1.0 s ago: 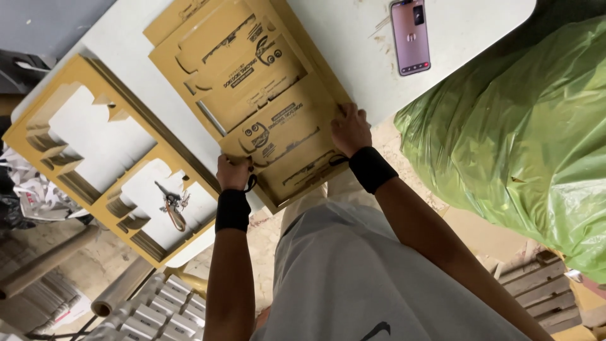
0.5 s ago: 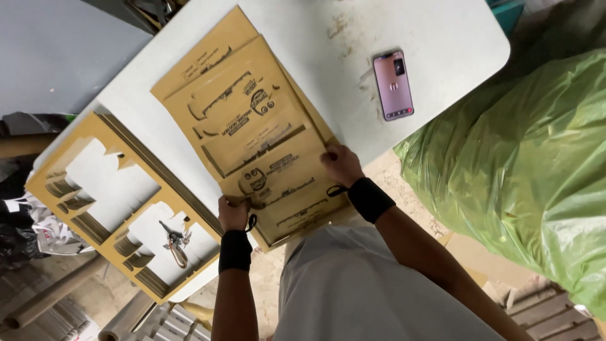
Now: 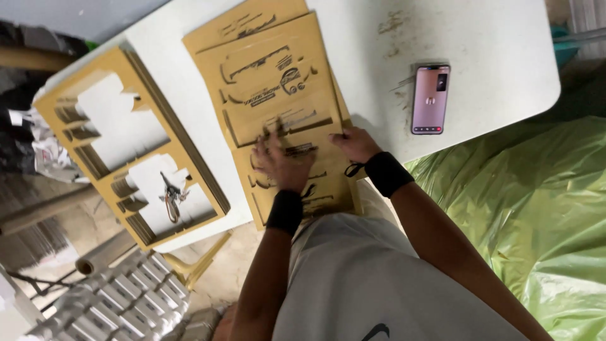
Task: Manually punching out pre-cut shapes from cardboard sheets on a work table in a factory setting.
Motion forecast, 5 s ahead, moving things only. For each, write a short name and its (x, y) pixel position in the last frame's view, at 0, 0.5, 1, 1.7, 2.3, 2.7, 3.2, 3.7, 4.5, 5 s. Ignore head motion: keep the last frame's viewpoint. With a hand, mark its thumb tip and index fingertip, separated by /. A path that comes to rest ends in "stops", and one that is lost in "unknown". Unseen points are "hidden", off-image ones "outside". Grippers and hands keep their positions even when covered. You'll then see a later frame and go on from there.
printed brown die-cut cardboard sheets: (279, 121) (275, 122) (276, 122) (274, 118) (263, 114) (291, 122) (278, 123) stops
left hand: (308, 149)/(271, 136) (325, 141)/(272, 127) (324, 140)/(276, 124) (320, 143)/(278, 122) (323, 143)/(289, 117) (393, 165)/(357, 146) (302, 162)/(272, 144) (297, 175)/(271, 156) (297, 171)/(274, 150) (291, 168)/(291, 165)
right hand: (331, 134)/(340, 151) (326, 140)/(342, 153) (315, 137)/(336, 145) (321, 137)/(327, 140) unknown

